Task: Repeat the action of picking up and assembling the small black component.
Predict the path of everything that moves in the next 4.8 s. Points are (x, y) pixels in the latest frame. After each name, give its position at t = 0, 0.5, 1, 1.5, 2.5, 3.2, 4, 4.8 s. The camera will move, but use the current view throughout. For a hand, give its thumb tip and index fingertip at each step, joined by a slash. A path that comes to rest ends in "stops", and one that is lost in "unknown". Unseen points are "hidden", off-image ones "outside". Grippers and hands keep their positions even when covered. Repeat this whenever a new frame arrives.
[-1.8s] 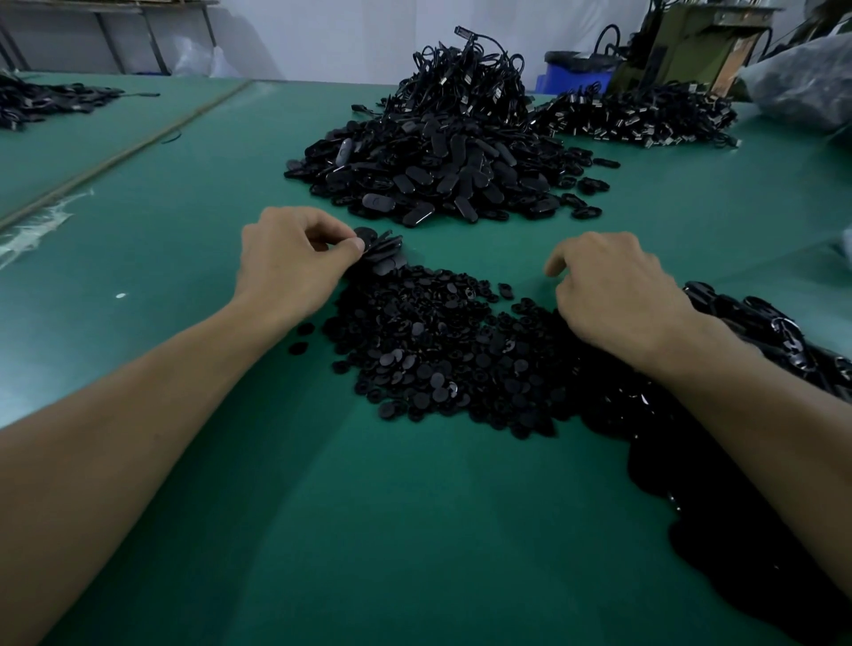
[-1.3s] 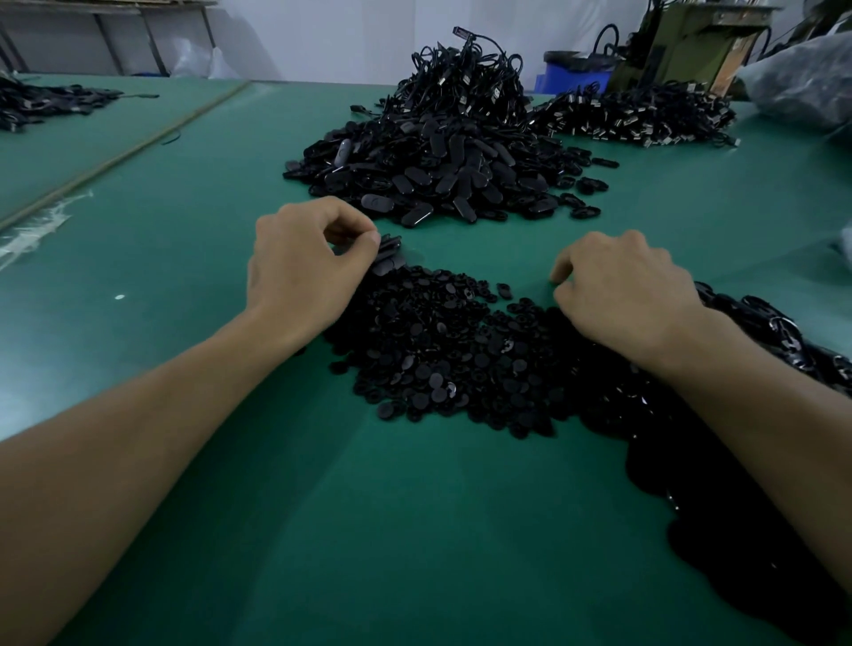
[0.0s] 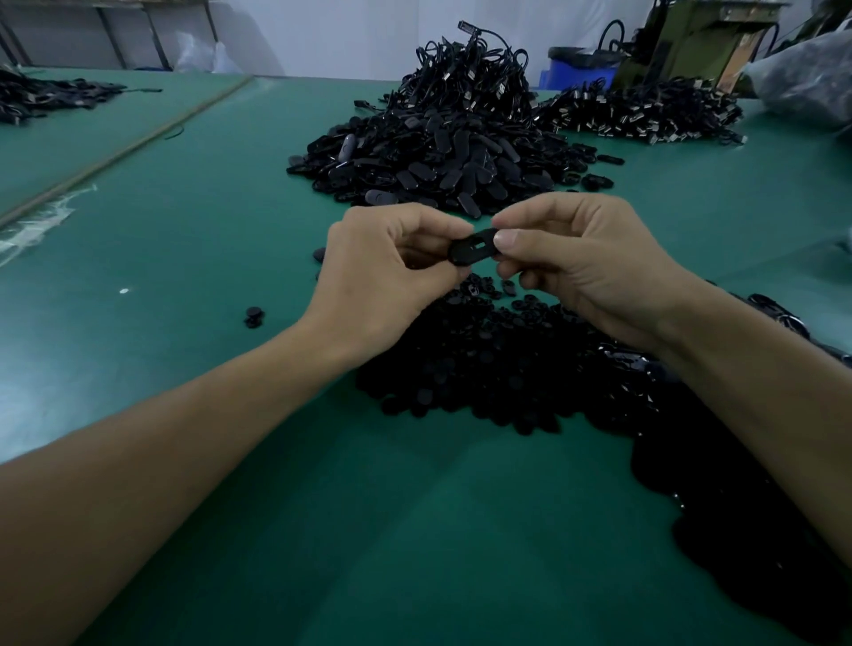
black oval plastic shell: (475, 246) (475, 240) (447, 236) (453, 250) (468, 248) (469, 266) (463, 260) (469, 255)
left hand: (464, 271)/(473, 232) (459, 242)/(459, 229) (433, 237)/(435, 220) (439, 251)/(443, 238) (461, 257)/(463, 232) (460, 272)/(482, 250) (458, 259)/(459, 239) (466, 266)/(459, 249)
right hand: (496, 242)/(495, 232) (492, 243)/(495, 228) (476, 308)/(477, 308) (484, 266)/(480, 272) (481, 248)/(476, 234) (480, 273)/(506, 245) (474, 262)/(472, 250) (477, 264)/(483, 260)

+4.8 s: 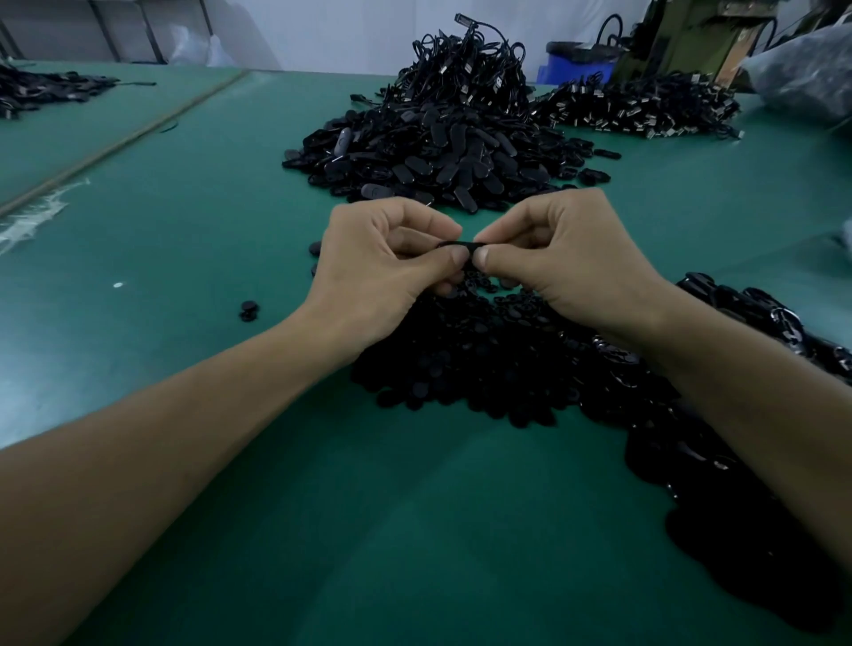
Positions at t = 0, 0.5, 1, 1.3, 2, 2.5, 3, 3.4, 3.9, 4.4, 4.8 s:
black oval plastic shell: (465, 248) (447, 234) (352, 227) (353, 228) (354, 230) (352, 228) (353, 231) hidden hidden hidden hidden
black oval plastic shell: hidden hidden hidden hidden hidden hidden hidden (507, 239) (518, 228) (444, 245) (447, 249)
pile of glossy black oval shells: (722, 420) (722, 420) (733, 424) (746, 412) (715, 386) (709, 360) (699, 357) (692, 356) stops
left hand: (461, 259)/(455, 241) (437, 234)/(434, 218) (339, 217)/(343, 200) (343, 225)/(345, 209) (344, 227)/(347, 211) (343, 225)/(346, 210) (344, 224)/(347, 231) (348, 223)/(356, 234) (409, 206)/(417, 217) (429, 226)/(440, 239) (441, 258)/(455, 244)
right hand: (473, 256)/(478, 252) (487, 236)/(469, 225) (556, 260)/(615, 250) (569, 268)/(631, 279) (586, 244)/(631, 256) (558, 249)/(599, 239) (504, 234)/(523, 239) (519, 226)/(523, 261) (534, 205)/(528, 216) (460, 235)/(456, 236) (462, 252)/(461, 233)

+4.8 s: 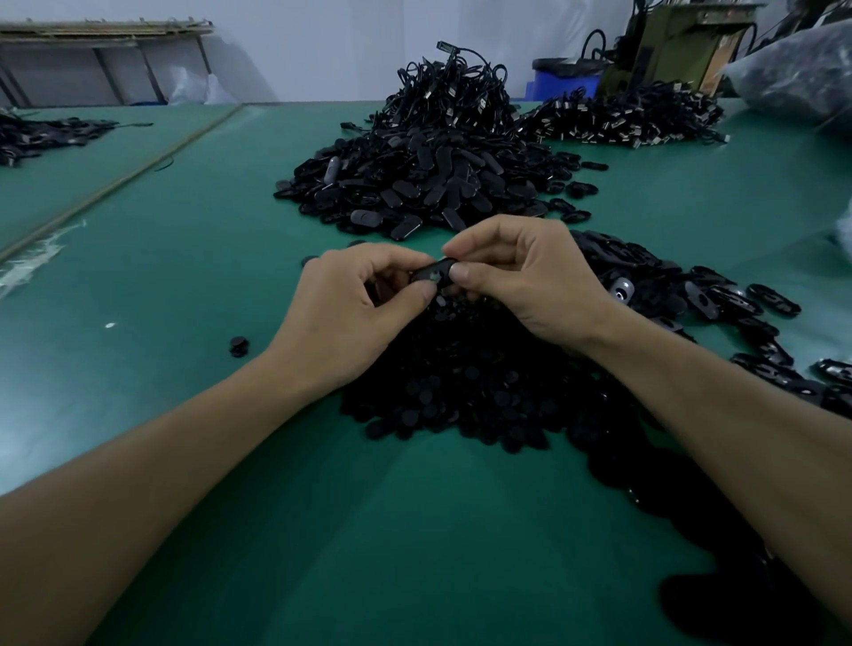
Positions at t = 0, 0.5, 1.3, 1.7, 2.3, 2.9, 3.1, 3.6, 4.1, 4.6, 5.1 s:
black oval plastic shell: (434, 273) (428, 271) (392, 240) (399, 238) (406, 252) (417, 275) (422, 270) (423, 270) (423, 278) (413, 275) (415, 271)
left hand: (428, 282)/(441, 268) (419, 273)/(427, 262) (396, 248)/(398, 248) (404, 250)/(398, 213) (408, 253)/(405, 232) (410, 271)/(419, 251) (410, 273)/(419, 245) (420, 278)/(425, 251) (424, 287)/(436, 263) (413, 279)/(418, 259) (423, 279)/(421, 255)
right hand: (450, 274)/(446, 257) (449, 273)/(441, 259) (425, 312)/(423, 304) (439, 303)/(430, 296) (440, 303)/(426, 299) (449, 266)/(430, 254) (444, 270)/(446, 260) (436, 268)/(433, 260) (433, 280)/(455, 265) (434, 282)/(429, 278) (434, 275)/(433, 264)

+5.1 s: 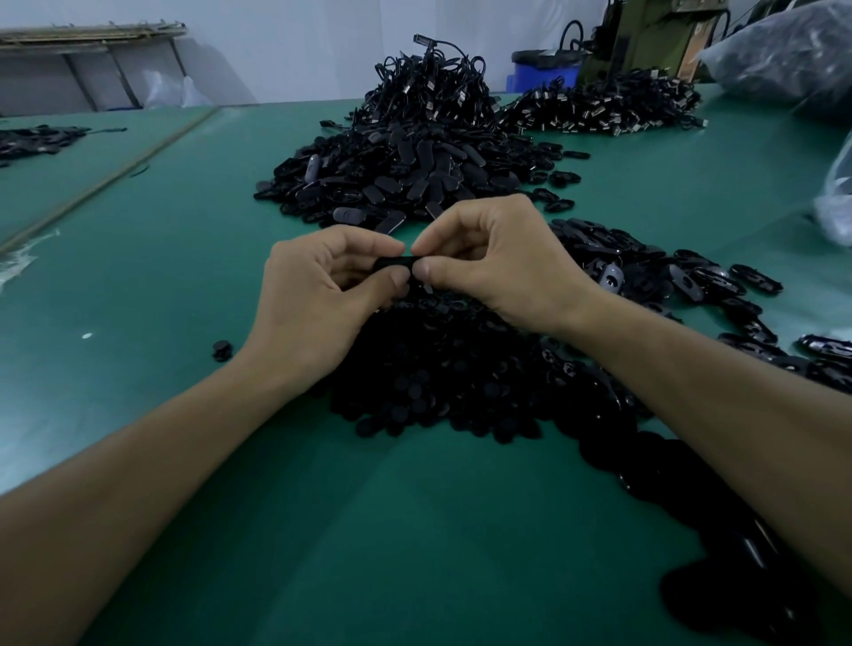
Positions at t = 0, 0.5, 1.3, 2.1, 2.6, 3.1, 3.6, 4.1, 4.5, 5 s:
black oval plastic shell: (398, 265) (403, 271) (317, 220) hidden hidden hidden hidden hidden hidden hidden
black oval plastic shell: hidden hidden hidden (473, 225) (419, 245) (411, 252) (372, 216) (369, 225) (370, 232) (386, 240)
left hand: (407, 273)/(403, 248) (407, 277)/(403, 253) (318, 232)/(313, 189) (325, 237)/(323, 220) (401, 226)/(415, 220) (395, 243)/(401, 228) (393, 235)/(385, 249) (378, 239)/(366, 260) (379, 243)/(360, 258) (389, 256)/(397, 237)
right hand: (418, 269)/(416, 257) (420, 269)/(418, 266) (504, 234)/(509, 219) (499, 215)/(497, 215) (423, 256)/(426, 243) (427, 251)/(423, 241) (421, 263)/(415, 260) (422, 311)/(418, 308) (423, 289)/(414, 294) (422, 248)/(411, 241)

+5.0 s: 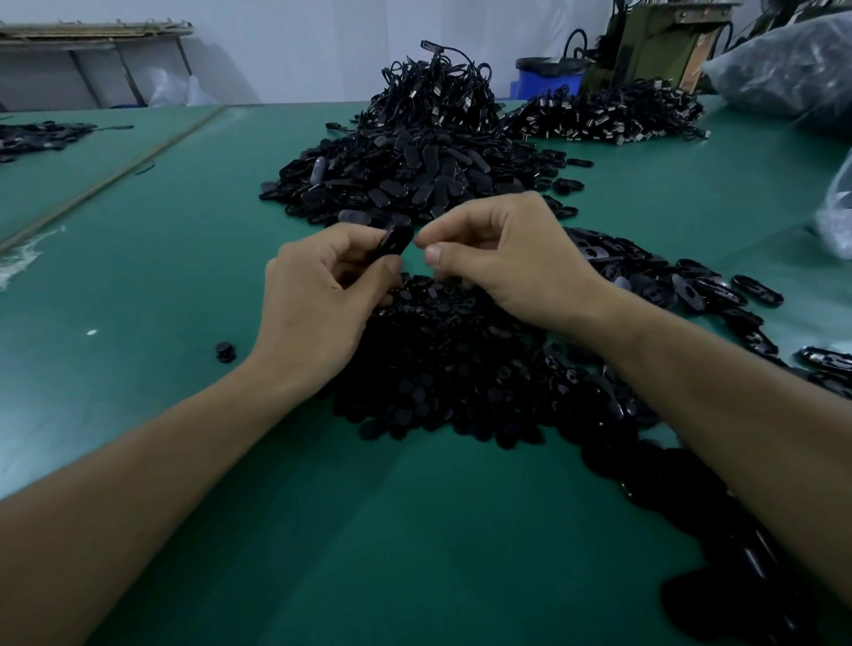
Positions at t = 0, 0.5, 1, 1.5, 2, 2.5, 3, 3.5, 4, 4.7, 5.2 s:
black oval plastic shell: (393, 244) (404, 254) (405, 254) (398, 253) (401, 253) (409, 256) (409, 261) (385, 237) hidden hidden hidden
left hand: (395, 259)/(403, 241) (402, 262)/(408, 240) (399, 262)/(411, 237) (402, 259)/(415, 239) (406, 252)/(415, 238) (407, 259)/(402, 233) (413, 266)/(410, 251) (376, 242)/(375, 224) (330, 249)/(325, 245) (385, 218)/(390, 227) (406, 238)/(410, 234)
right hand: (428, 252)/(417, 245) (426, 250)/(420, 243) (424, 257)/(419, 255) (417, 259)/(404, 248) (421, 248)/(414, 234) (424, 257)/(424, 248) (422, 260)/(430, 256) (450, 227)/(430, 220) (504, 265)/(494, 265) (461, 254)/(477, 256) (419, 243)/(417, 237)

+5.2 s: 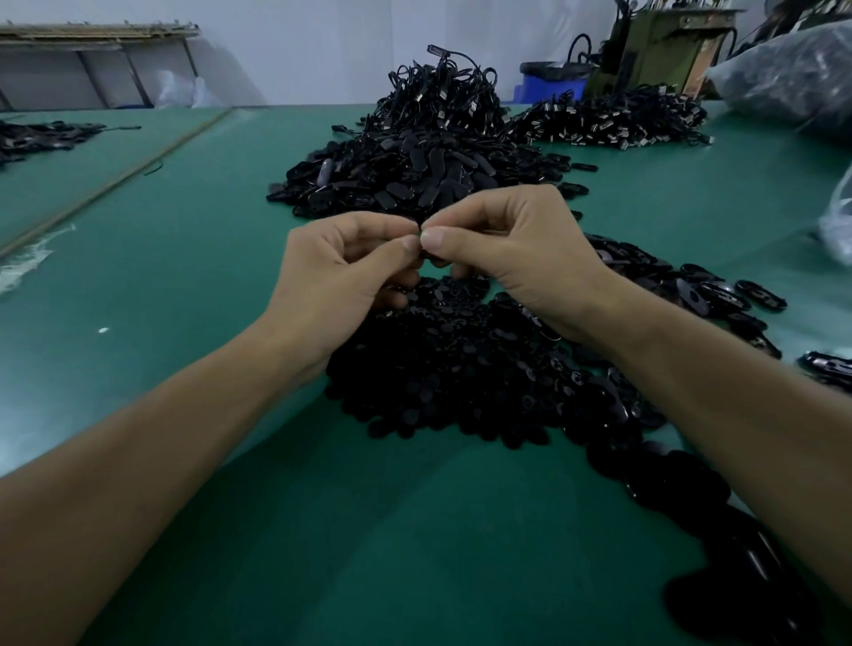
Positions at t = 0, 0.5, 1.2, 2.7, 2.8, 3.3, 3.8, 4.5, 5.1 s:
black oval plastic shell: (423, 249) (421, 258) (394, 251) (418, 260) (418, 258) (416, 259) (424, 264) (401, 253) (411, 250)
left hand: (415, 240)/(418, 236) (408, 249)/(404, 244) (382, 247)/(385, 239) (405, 265)/(406, 254) (406, 267)/(404, 251) (422, 274)/(417, 250) (429, 285)/(433, 254) (414, 259)/(419, 245) (412, 259)/(407, 235)
right hand: (427, 245)/(425, 239) (440, 254)/(433, 265) (435, 309)/(444, 312) (424, 263)/(422, 244) (427, 262)/(430, 240) (434, 259)/(421, 246) (444, 262)/(456, 250) (437, 254)/(412, 257) (426, 256)/(411, 238)

